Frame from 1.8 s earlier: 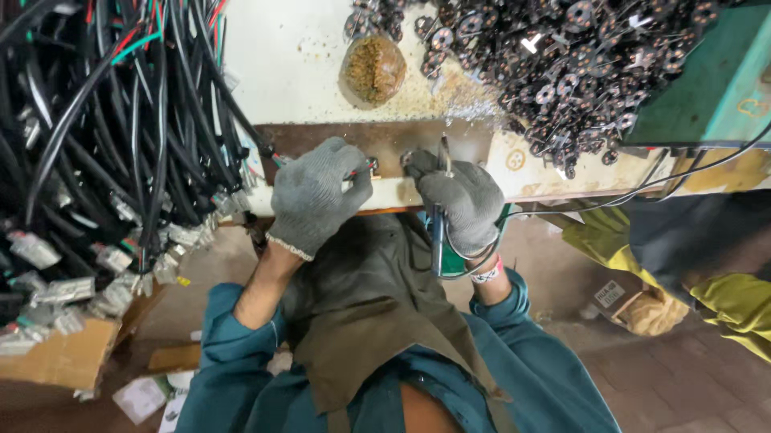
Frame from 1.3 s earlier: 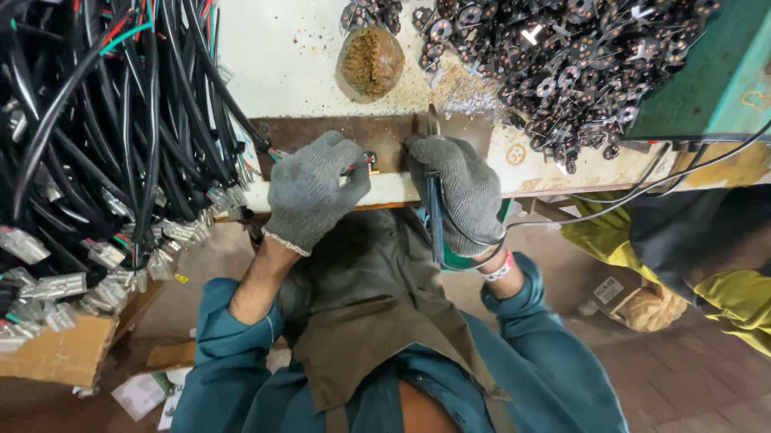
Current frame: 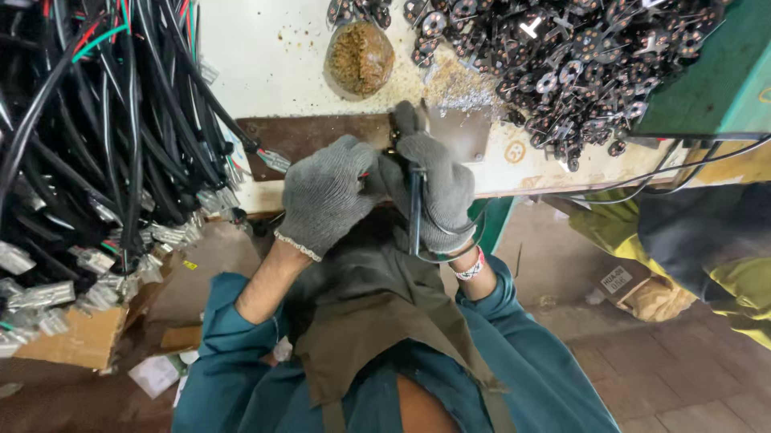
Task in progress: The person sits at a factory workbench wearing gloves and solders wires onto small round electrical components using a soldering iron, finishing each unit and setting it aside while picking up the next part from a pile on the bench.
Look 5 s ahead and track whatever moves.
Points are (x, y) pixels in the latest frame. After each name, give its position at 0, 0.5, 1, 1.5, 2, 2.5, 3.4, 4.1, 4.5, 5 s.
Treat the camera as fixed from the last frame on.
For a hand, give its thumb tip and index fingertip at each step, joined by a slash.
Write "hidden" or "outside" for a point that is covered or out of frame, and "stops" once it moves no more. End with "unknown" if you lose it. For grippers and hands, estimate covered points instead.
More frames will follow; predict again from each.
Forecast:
blue-handled soldering iron: (417, 186) (483, 219) (438, 197) (487, 197) (466, 191) (471, 229) (427, 234) (449, 212) (450, 198) (438, 187)
black cable with red and green wires: (363, 177) (360, 182) (344, 192) hidden hidden hidden hidden hidden hidden hidden
black cable with red and green wires: (207, 94) (207, 94) (207, 94) (207, 94) (289, 156) (356, 206) (364, 217) (381, 213) (392, 203) (326, 110)
left hand: (378, 182)/(367, 173) (371, 176)/(365, 176) (345, 206)/(338, 178) (419, 130)/(440, 75) (260, 204)/(260, 180) (349, 216)/(349, 210) (363, 232)/(357, 217) (374, 229)/(372, 217) (386, 209)/(383, 200) (351, 100)/(339, 98)
right hand: (390, 163)/(414, 140) (440, 185)/(446, 177) (406, 172)/(434, 161) (456, 170)/(485, 167) (442, 171)/(465, 160) (413, 194)/(403, 215) (378, 227)/(399, 200) (400, 206)/(432, 179) (406, 191)/(435, 167) (395, 166)/(434, 157)

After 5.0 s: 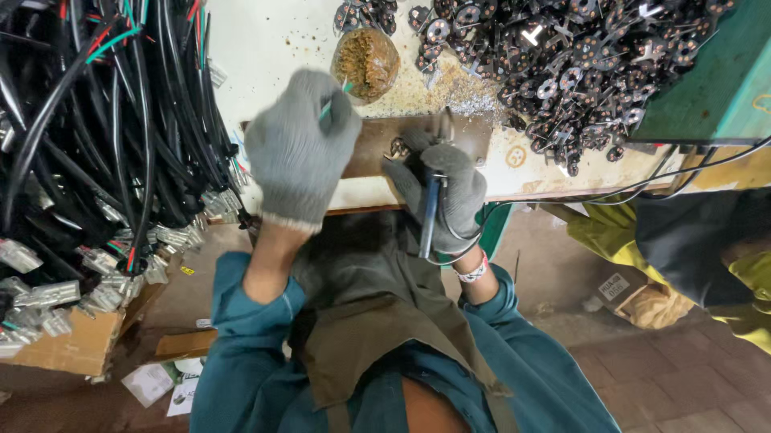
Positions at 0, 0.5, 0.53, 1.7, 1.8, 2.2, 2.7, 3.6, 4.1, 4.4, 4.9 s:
blue-handled soldering iron: (435, 186) (426, 194) (434, 196) (424, 216) (425, 216) (417, 217) (420, 216) (464, 178) (403, 225) (439, 207) (436, 203)
small round black component: (398, 148) (377, 153) (377, 153) (377, 153) (377, 153) (377, 153) (377, 153) (381, 155) (381, 156) (386, 154) (372, 145)
black cable with red and green wires: (325, 111) (366, 163) (368, 162) hidden hidden hidden hidden hidden (361, 176) (359, 193) (352, 186)
left hand: (349, 100)/(338, 97) (363, 171)/(361, 158) (363, 172)/(362, 159) (372, 170)/(371, 158) (372, 170)/(370, 158) (371, 170)/(370, 153) (373, 171)/(373, 155) (374, 169)/(375, 157) (379, 163)/(369, 160) (375, 186)/(368, 166) (366, 187)/(362, 180)
right hand: (393, 167)/(431, 157) (384, 201)/(412, 164) (394, 207)/(416, 167) (403, 203)/(409, 192) (404, 203)/(411, 192) (399, 201)/(403, 199) (389, 204)/(399, 193) (433, 164)/(447, 149) (378, 209)/(391, 200) (390, 201)/(423, 182) (394, 197)/(428, 170)

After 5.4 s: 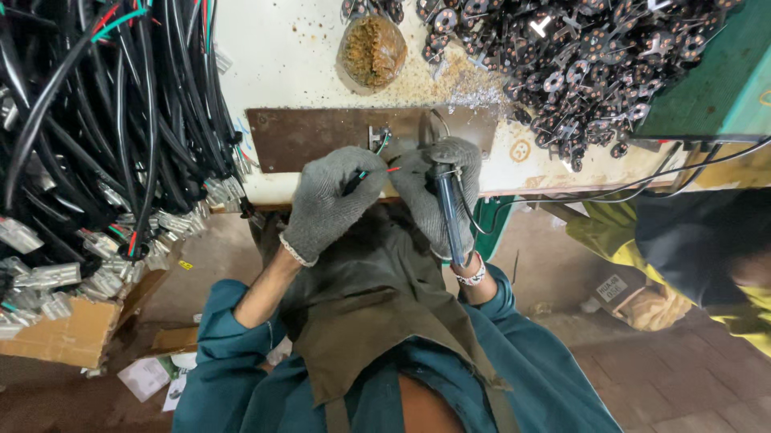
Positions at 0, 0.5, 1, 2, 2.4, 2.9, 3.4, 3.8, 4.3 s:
blue-handled soldering iron: (445, 190) (465, 185) (430, 184) (432, 180) (446, 196) (434, 209) (436, 205) (435, 206) (426, 210)
small round black component: (382, 137) (308, 23) (386, 155) (390, 151) (387, 149) (386, 147) stops
black cable with red and green wires: (359, 177) (346, 59) (383, 185) (382, 150) (380, 148) hidden hidden hidden hidden
left hand: (375, 178)/(374, 169) (343, 73)/(337, 75) (380, 185)/(375, 174) (378, 160)/(374, 149) (380, 154)/(376, 150) (382, 157)/(376, 152) stops
right hand: (398, 179)/(433, 157) (424, 166)/(460, 154) (389, 173)/(425, 158) (386, 172)/(415, 151) (412, 199)/(431, 165) (415, 192)/(418, 184) (417, 189)/(419, 182) (413, 192)/(418, 184) (408, 193)/(406, 185)

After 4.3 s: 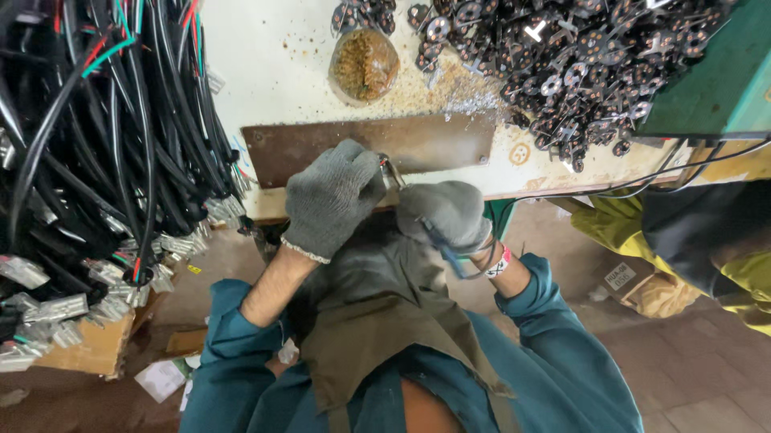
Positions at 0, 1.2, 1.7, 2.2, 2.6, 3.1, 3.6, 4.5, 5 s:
blue-handled soldering iron: (425, 223) (480, 175) (448, 194) (451, 210) (411, 193) (473, 195) (469, 193) (443, 229) (439, 217)
small round black component: (382, 160) (382, 167) (379, 169) (371, 172) (400, 183) (434, 195) hidden hidden hidden
black cable with red and green wires: hidden hidden hidden hidden hidden hidden hidden (399, 212) (378, 208)
left hand: (379, 177)/(372, 170) (376, 175)/(376, 172) (374, 180)/(373, 175) (369, 181)/(361, 181) (378, 193)/(369, 183) (361, 230)/(361, 207) (240, 145)/(204, 110) (388, 235)/(378, 229) (368, 222)/(364, 209)
right hand: (407, 206)/(404, 199) (437, 153)/(454, 147) (432, 179)/(432, 162) (417, 191)/(430, 181) (406, 175)/(413, 158) (438, 166)/(472, 161) (437, 165)/(466, 160) (418, 211)/(415, 192) (391, 208)/(417, 191)

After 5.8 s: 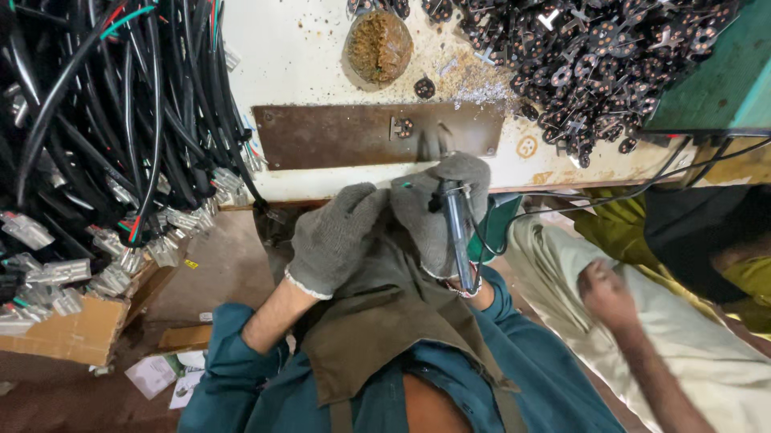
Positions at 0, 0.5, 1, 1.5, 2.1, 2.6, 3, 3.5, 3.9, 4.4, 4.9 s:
blue-handled soldering iron: (454, 210) (452, 202) (469, 193) (444, 163) (449, 203) (433, 202) (434, 199) (436, 198) (437, 197) (482, 169) (485, 193)
small round black component: (402, 127) (402, 127) (402, 127) (409, 116) (390, 132) (390, 132) (390, 132) (390, 132) (390, 132) (391, 133) (391, 141)
black cable with red and green wires: (395, 189) (383, 202) (406, 170) (344, 91) (386, 142) hidden hidden hidden hidden hidden hidden
left hand: (374, 221)/(382, 192) (375, 209)/(377, 196) (406, 172)/(408, 170) (370, 74)/(359, 75) (379, 150)/(379, 148) (386, 153)/(378, 143) (388, 155)/(380, 147) (386, 150)/(381, 142) (386, 152)/(381, 143) (385, 149)/(385, 140) (385, 144)/(376, 153)
right hand: (505, 207)/(549, 178) (407, 210)/(435, 171) (416, 191)/(418, 173) (404, 139)/(443, 128) (422, 182)/(435, 163) (417, 186)/(414, 177) (418, 182)/(414, 174) (415, 185)/(416, 170) (411, 182)/(414, 170) (446, 158)/(454, 140) (452, 168)/(458, 151)

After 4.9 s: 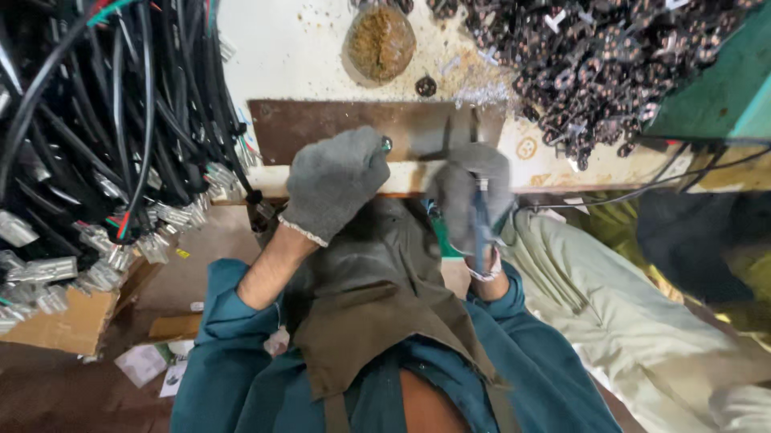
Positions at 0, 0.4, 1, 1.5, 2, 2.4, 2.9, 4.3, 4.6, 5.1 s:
blue-handled soldering iron: (479, 198) (412, 213) (437, 205) (452, 192) (455, 193) (446, 186) (441, 188) (455, 198) (454, 205) (474, 186)
small round black component: (385, 144) (387, 141) (379, 150) (380, 136) (393, 154) (377, 141) (381, 146) (395, 160) (402, 152) (330, 29)
black cable with red and green wires: hidden (368, 158) (378, 173) (366, 173) (386, 176) (379, 170) (360, 175) (398, 180) (402, 165) (342, 81)
left hand: (380, 146)/(371, 155) (382, 149)/(372, 151) (371, 175)/(372, 164) (377, 182)/(379, 169) (382, 183)/(381, 180) (371, 171)/(367, 168) (377, 173)/(373, 169) (391, 186)/(388, 181) (396, 170)/(397, 173) (362, 67)/(358, 68)
right hand: (447, 172)/(454, 155) (389, 199)/(397, 188) (391, 179)/(401, 171) (393, 179)/(436, 150) (392, 190)/(417, 169) (397, 173)/(426, 153) (393, 169)/(429, 149) (405, 188)/(425, 177) (409, 172)/(424, 166) (432, 160)/(462, 158)

